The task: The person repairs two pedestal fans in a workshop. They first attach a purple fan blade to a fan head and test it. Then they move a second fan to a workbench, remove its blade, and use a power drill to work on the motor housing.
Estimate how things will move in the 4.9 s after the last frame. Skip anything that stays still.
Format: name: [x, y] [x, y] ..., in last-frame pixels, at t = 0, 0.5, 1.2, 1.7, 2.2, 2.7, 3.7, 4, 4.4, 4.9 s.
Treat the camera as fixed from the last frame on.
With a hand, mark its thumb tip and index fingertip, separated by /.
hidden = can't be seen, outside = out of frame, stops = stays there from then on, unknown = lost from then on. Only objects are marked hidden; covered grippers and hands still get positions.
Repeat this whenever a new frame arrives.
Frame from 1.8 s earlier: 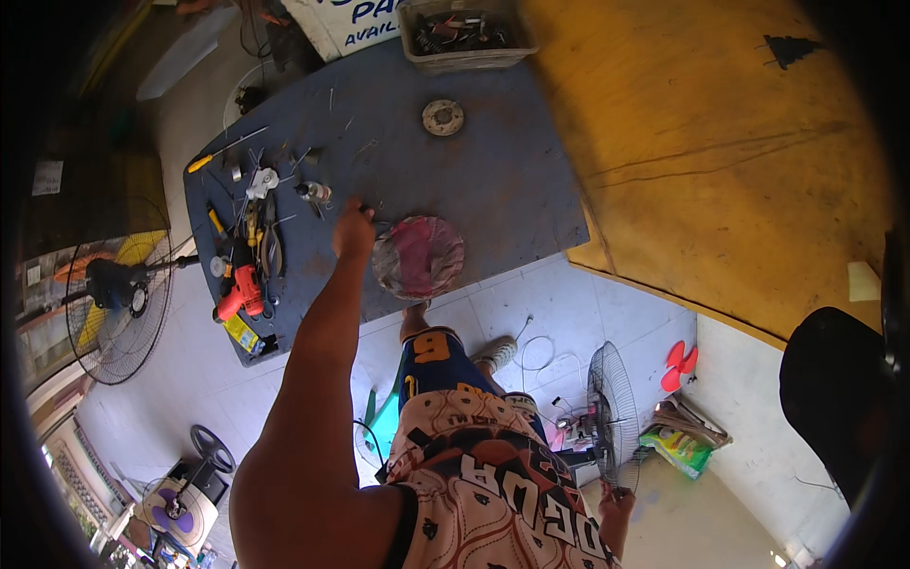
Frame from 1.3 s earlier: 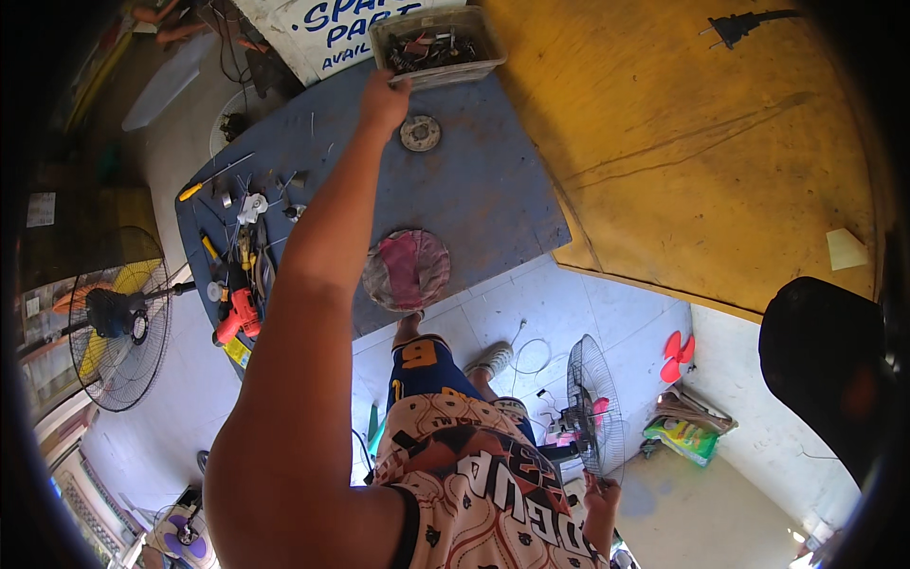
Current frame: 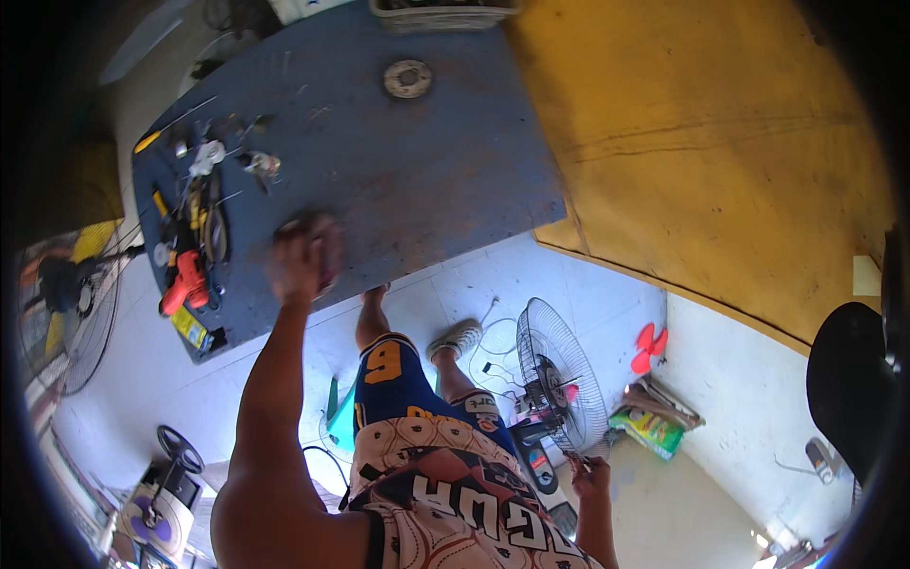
pink and gray round rag: [314, 250] [356, 201] [347, 158] [394, 229] [278, 273] stops
black fan head with wire grille: [549, 384] [573, 380] [545, 393] [584, 365] [581, 347] [596, 415] [554, 450] [584, 410] [576, 314] [420, 143]
left hand: [321, 236]/[306, 225] [365, 187]/[349, 181] [359, 136]/[339, 134] [404, 228]/[396, 223] [248, 220]/[258, 239] [522, 248]/[510, 257] [511, 313]/[514, 294] [446, 233]/[439, 230] [374, 251]/[420, 263] [295, 244]/[302, 195]
right hand: [590, 460]/[581, 456] [598, 456]/[597, 453] [581, 465]/[572, 462] [611, 434]/[610, 428] [591, 412]/[598, 417] [574, 456]/[573, 455] [529, 475]/[520, 477] [558, 454]/[561, 450] [574, 446]/[584, 417] [495, 296]/[522, 246]

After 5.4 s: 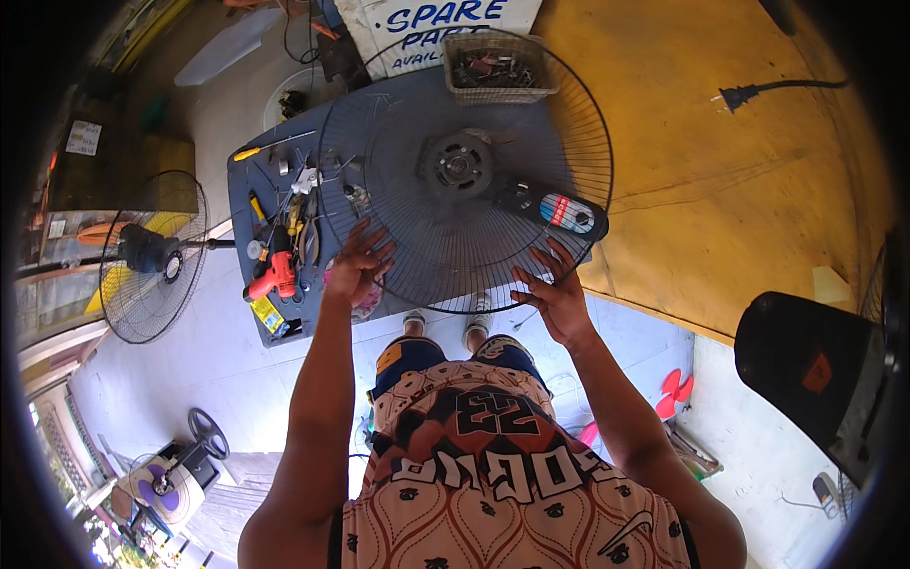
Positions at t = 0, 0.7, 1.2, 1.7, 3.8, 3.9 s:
black fan head with wire grille: [458, 165] [504, 218] [495, 210] [490, 209] [479, 192] [477, 192]
small clear oil bottle: [355, 196] [355, 196] [343, 158] [337, 130] stops
left hand: [375, 263]/[367, 221] [383, 266]/[388, 232] [363, 165]/[353, 157] [347, 145]/[328, 128] [519, 195]/[525, 187] [522, 197]/[528, 190]
right hand: [532, 284]/[549, 241] [581, 289]/[578, 279] [561, 290]/[570, 275] [554, 290]/[574, 279] [562, 238]/[559, 198] [564, 236]/[563, 198]

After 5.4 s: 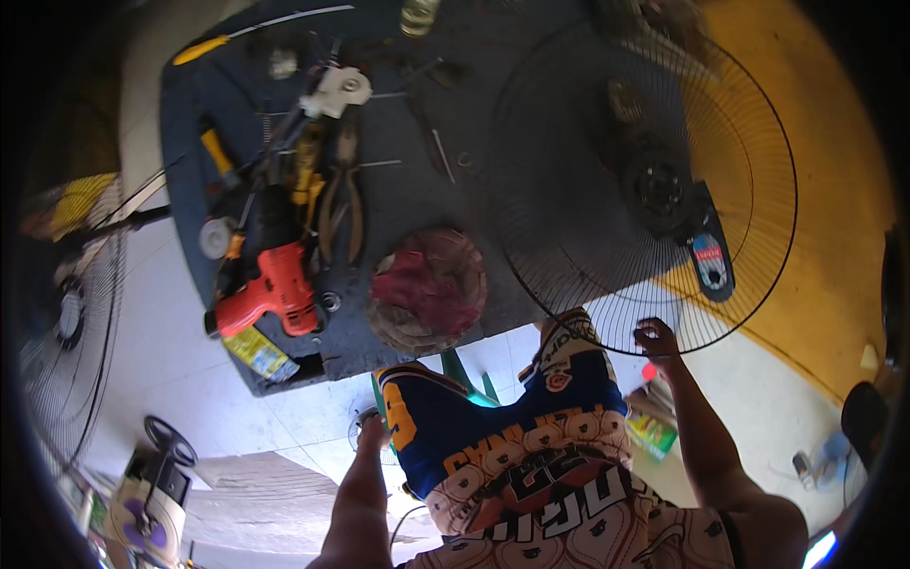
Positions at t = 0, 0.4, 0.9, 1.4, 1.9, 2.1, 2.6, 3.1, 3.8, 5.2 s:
left hand: [391, 431]/[384, 415] [410, 416]/[403, 414] [399, 428]/[391, 421] [365, 455]/[358, 450] [361, 434]/[355, 433] [372, 444]/[365, 440] [280, 401]/[273, 395] [330, 269]/[321, 247] [173, 254]/[160, 246] [246, 273]/[229, 260]
right hand: [637, 333]/[636, 328] [633, 399]/[631, 391] [623, 439]/[620, 431] [601, 425]/[598, 418] [605, 403]/[602, 400] [607, 394]/[605, 391] [625, 391]/[623, 392] [559, 334]/[559, 325] [480, 362]/[487, 358] [678, 393]/[683, 384]

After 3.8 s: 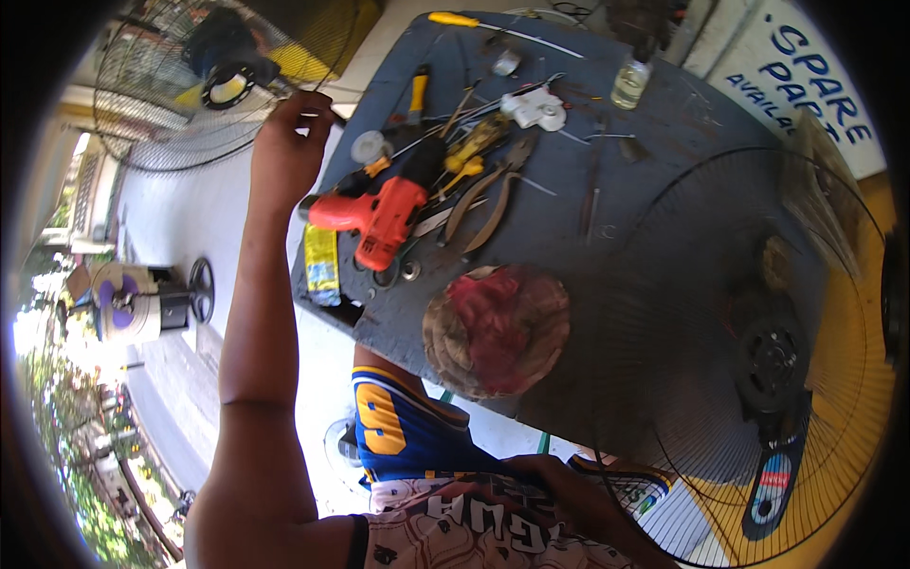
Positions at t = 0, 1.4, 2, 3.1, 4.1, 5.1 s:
black fan head with wire grille: [772, 358] [772, 358] [773, 357] [762, 348] [757, 344] [753, 348]
blue-handled long-nose pliers: hidden hidden [696, 249] [795, 333] [791, 329] [815, 368]
left hand: [334, 117]/[331, 106] [372, 200]/[368, 181] [618, 306]/[688, 285] [785, 341]/[802, 334] [777, 343]/[798, 331] [799, 393]/[798, 378]
right hand: [493, 461]/[501, 464] outside [768, 565]/[807, 485] [751, 541]/[811, 473] [746, 538]/[810, 477] [734, 543]/[803, 479]

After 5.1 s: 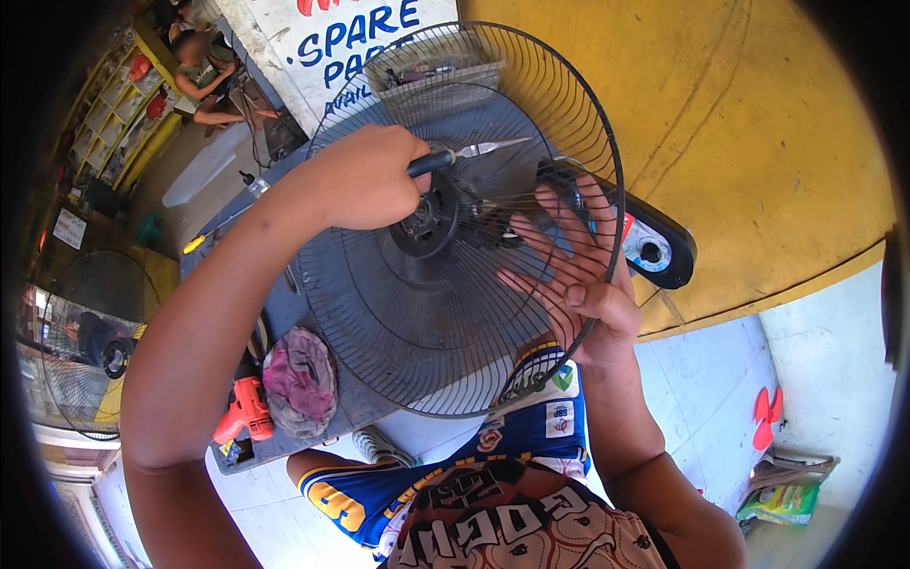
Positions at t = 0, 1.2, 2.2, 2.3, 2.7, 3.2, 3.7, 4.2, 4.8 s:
black fan head with wire grille: [424, 216] [419, 215] [413, 219] [409, 218] [414, 200] [397, 205] [413, 193] [416, 191] [420, 202]
blue-handled long-nose pliers: [452, 155] [442, 144] [427, 163] [413, 162] [252, 337] [285, 356] stops
orange cordless drill: [247, 405] [247, 405] [247, 405] [247, 405] [247, 405] [254, 399] [249, 396] [200, 365] [231, 317]
left hand: [394, 189]/[408, 184] [399, 146]/[411, 129] [380, 172]/[397, 153] [357, 171]/[376, 149] [268, 349]/[261, 342] [236, 419]/[225, 378] [252, 417]/[232, 372] [222, 404]/[216, 358] [248, 367]/[246, 318]
right hand: [576, 300]/[580, 182] [585, 303]/[582, 177] [589, 300]/[579, 177] [591, 298]/[577, 174] [611, 230]/[587, 169] [596, 194]/[599, 137] [546, 206]/[547, 161] [462, 221]/[469, 176] [465, 230]/[477, 193]

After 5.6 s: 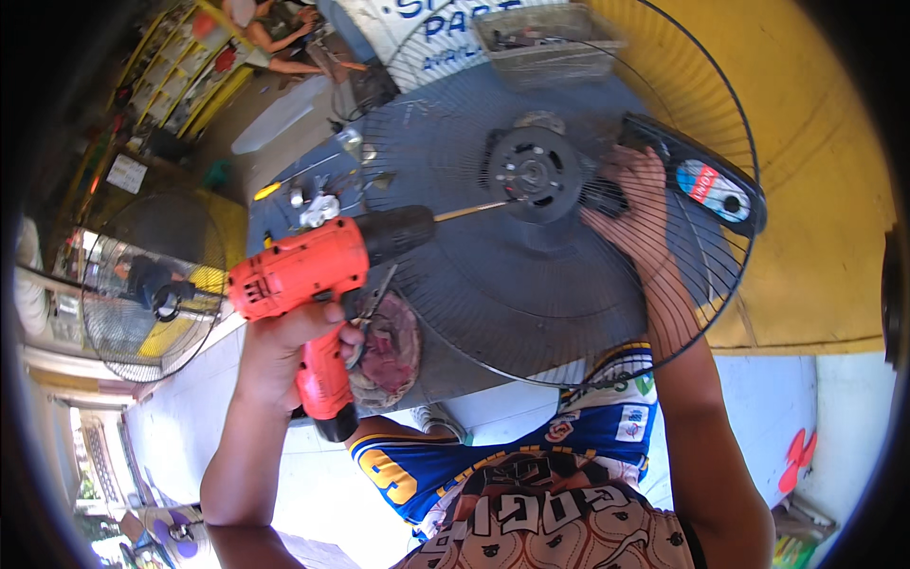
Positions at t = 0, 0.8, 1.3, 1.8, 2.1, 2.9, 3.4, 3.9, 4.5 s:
orange cordless drill: [313, 265] [371, 300] [350, 270] [302, 237] [352, 201] [408, 219] [397, 126] [396, 161] [364, 167]
left hand: [332, 311]/[334, 276] [356, 332]/[361, 281] [342, 335]/[336, 251] [312, 308]/[307, 229] [338, 276]/[342, 199] [349, 277]/[355, 192] [347, 242]/[369, 158] [338, 243]/[348, 162] [320, 252]/[325, 151]

